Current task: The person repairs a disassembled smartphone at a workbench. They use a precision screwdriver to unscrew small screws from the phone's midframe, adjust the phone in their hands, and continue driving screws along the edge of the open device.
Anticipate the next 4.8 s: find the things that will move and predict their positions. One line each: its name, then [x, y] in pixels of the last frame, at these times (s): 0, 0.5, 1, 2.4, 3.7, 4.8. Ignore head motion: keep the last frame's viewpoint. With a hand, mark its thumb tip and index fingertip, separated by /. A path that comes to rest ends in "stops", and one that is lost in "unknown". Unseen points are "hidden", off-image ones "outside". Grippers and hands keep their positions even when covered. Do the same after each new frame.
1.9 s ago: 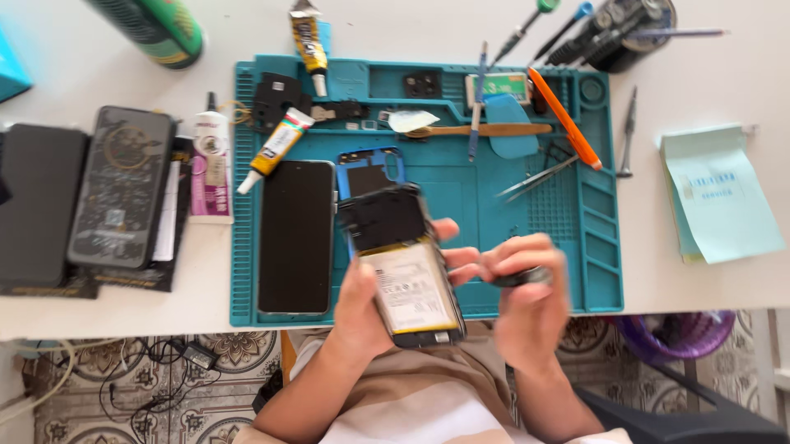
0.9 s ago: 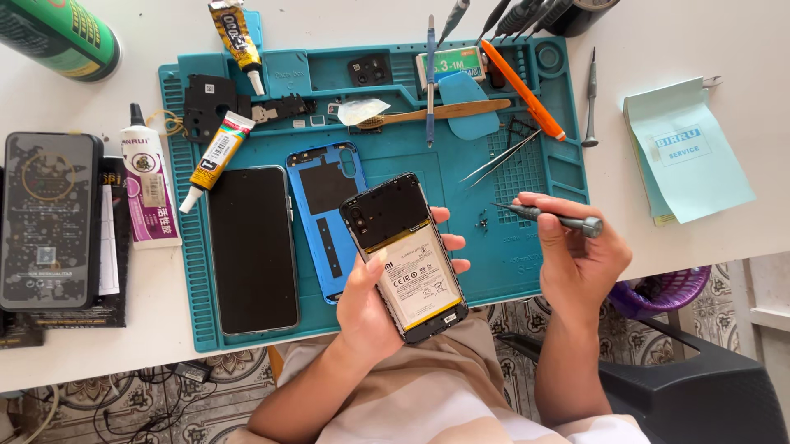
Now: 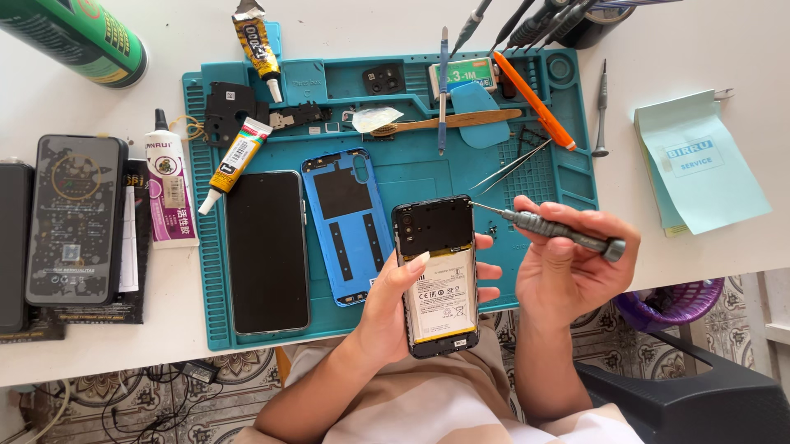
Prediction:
grey precision screwdriver with ribbed grip: [552, 229] [550, 232] [548, 231] [554, 233] [564, 222] [527, 270]
right hand: [564, 240]/[589, 217] [560, 238]/[586, 218] [558, 238]/[586, 220] [567, 238]/[586, 223] [580, 223]/[590, 209] [537, 288]/[569, 256]

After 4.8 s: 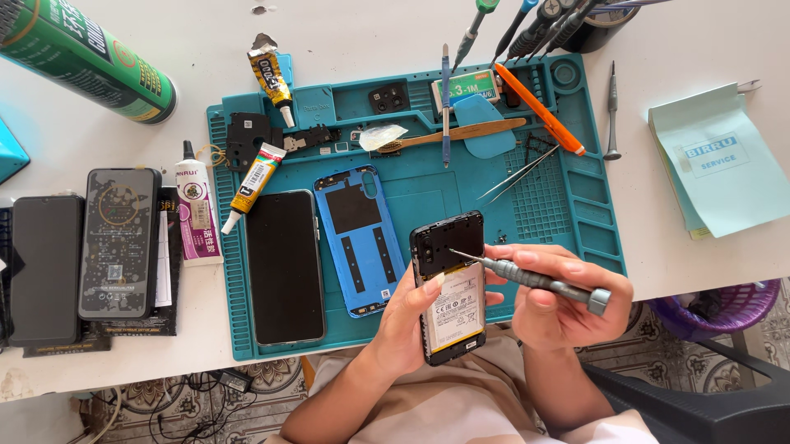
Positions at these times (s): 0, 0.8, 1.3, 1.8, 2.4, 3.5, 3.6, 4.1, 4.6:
grey precision screwdriver with ribbed grip: [531, 279] [524, 279] [521, 275] [505, 248] [506, 242] [506, 242] [504, 240] [509, 236] [577, 205]
left hand: [433, 282]/[471, 243] [435, 280]/[466, 244] [436, 282]/[466, 242] [445, 283]/[461, 240] [447, 281]/[465, 238] [451, 285]/[462, 238] [451, 284]/[460, 236] [452, 283]/[461, 234] [434, 273]/[457, 230]
right hand: [540, 297]/[573, 264] [526, 293]/[564, 264] [520, 286]/[586, 267] [492, 262]/[561, 234] [498, 254]/[555, 223] [503, 263]/[567, 242] [499, 265]/[561, 242] [504, 250]/[573, 230] [562, 213]/[625, 200]

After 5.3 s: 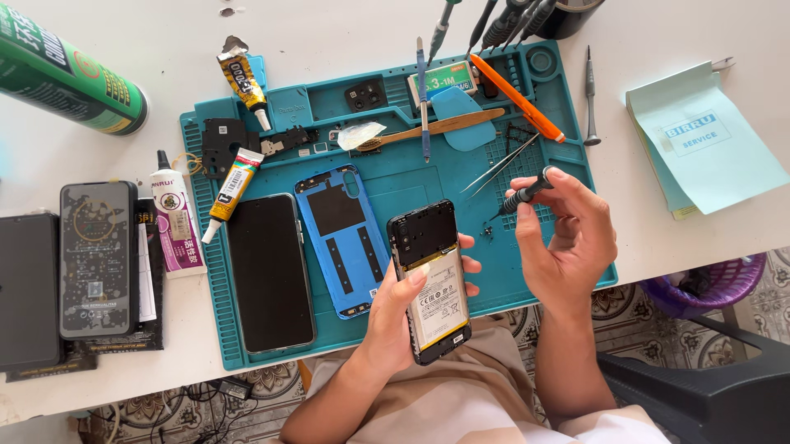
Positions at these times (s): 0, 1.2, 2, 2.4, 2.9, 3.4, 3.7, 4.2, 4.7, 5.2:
grey precision screwdriver with ribbed grip: [522, 196] [546, 221] [544, 221] [543, 222] [519, 242] [502, 233] [503, 232] [508, 232] [519, 205] [558, 212]
right hand: [524, 205]/[554, 176] [546, 223]/[614, 201] [539, 224]/[606, 207] [541, 223]/[608, 207] [513, 248]/[577, 233] [496, 252]/[553, 227] [499, 252]/[553, 228] [498, 244]/[560, 223] [508, 216]/[543, 187] [553, 216]/[622, 198]

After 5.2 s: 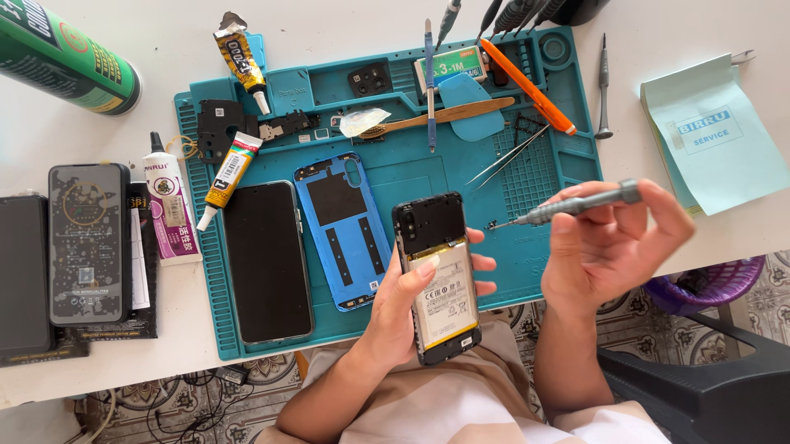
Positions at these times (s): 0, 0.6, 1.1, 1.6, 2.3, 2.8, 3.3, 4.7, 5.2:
opened smartphone with exposed battery: [437, 279] [451, 289] [452, 289] [440, 282] stops
grey precision screwdriver with ribbed grip: [568, 207] [577, 208] [577, 207] [561, 205] [563, 209] [570, 223] stops
left hand: [427, 262]/[453, 220] [439, 277]/[468, 230] [439, 276]/[468, 230] [422, 276]/[465, 220] [431, 271]/[476, 230] [428, 269]/[474, 228] [420, 274]/[474, 229] [428, 272]/[475, 227] [427, 271]/[470, 216]
right hand: [562, 212]/[635, 195] [582, 213]/[655, 208] [582, 210]/[657, 205] [570, 201]/[634, 198] [567, 204]/[629, 198] [573, 225]/[645, 217] [575, 230]/[646, 224] [579, 230]/[657, 225] [586, 225]/[663, 231]

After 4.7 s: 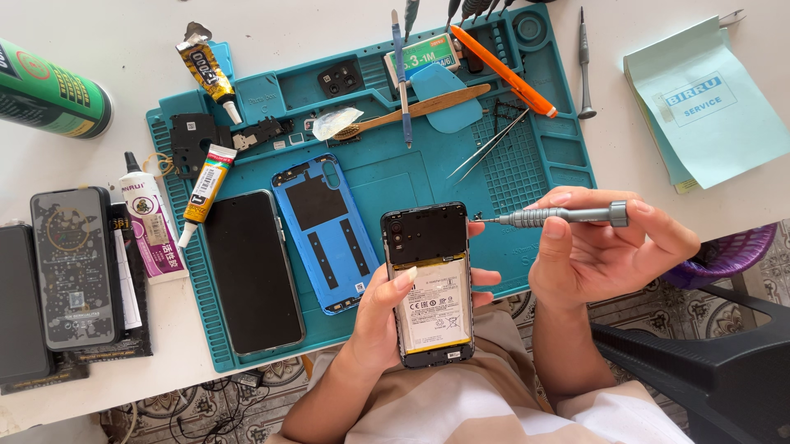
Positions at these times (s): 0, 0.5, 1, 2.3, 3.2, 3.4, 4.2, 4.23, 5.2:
opened smartphone with exposed battery: [428, 285] [426, 282] [429, 278] [431, 278] [436, 293] [439, 295] [436, 294] [436, 294] [414, 264]
grey precision screwdriver with ribbed grip: [553, 217] [556, 215] [548, 223] [533, 220] [527, 206] [529, 204] [527, 202] [526, 203] [531, 178]
left hand: [405, 275]/[456, 222] [404, 274]/[450, 212] [413, 274]/[452, 214] [420, 279]/[454, 217] [430, 277]/[462, 233] [435, 279]/[467, 236] [433, 277]/[463, 235] [432, 276]/[462, 234] [401, 260]/[425, 202]
right hand: [558, 219]/[639, 208] [566, 214]/[647, 213] [553, 229]/[633, 235] [535, 225]/[611, 228] [511, 218]/[592, 200] [502, 224]/[590, 195] [510, 219]/[596, 192] [514, 219]/[594, 193] [519, 185]/[567, 169]

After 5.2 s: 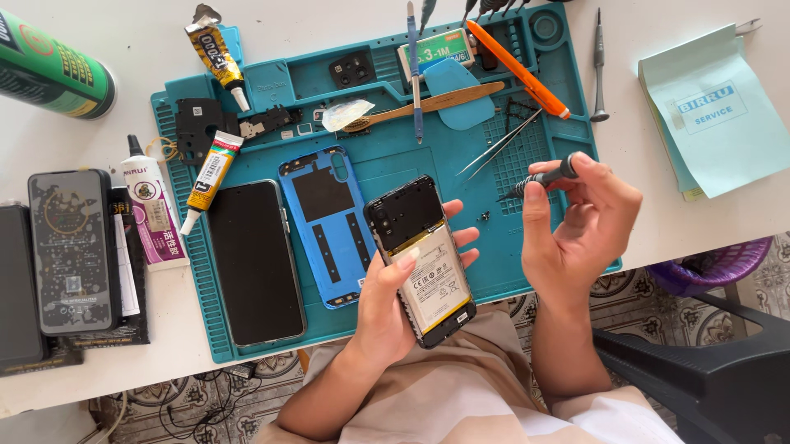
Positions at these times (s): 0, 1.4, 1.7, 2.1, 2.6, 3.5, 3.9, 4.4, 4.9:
opened smartphone with exposed battery: [421, 261] [435, 271] [432, 270] [432, 268] [425, 262] [429, 268] [447, 285] stops
grey precision screwdriver with ribbed grip: [543, 179] [549, 195] [542, 200] [545, 201] [543, 202] [546, 223] [549, 234] [517, 241] [513, 251]
left hand: [409, 257]/[434, 199] [423, 267]/[457, 212] [420, 271]/[453, 209] [421, 271]/[455, 210] [409, 261]/[437, 198] [411, 260]/[447, 202] [405, 247]/[457, 201] [405, 248]/[465, 212] [406, 255]/[465, 212]
right hand: [530, 185]/[580, 172] [545, 199]/[611, 183] [539, 205]/[605, 187] [540, 206]/[607, 189] [536, 203]/[588, 188] [556, 229]/[625, 205] [560, 238]/[631, 213] [535, 237]/[594, 222] [524, 250]/[598, 237]

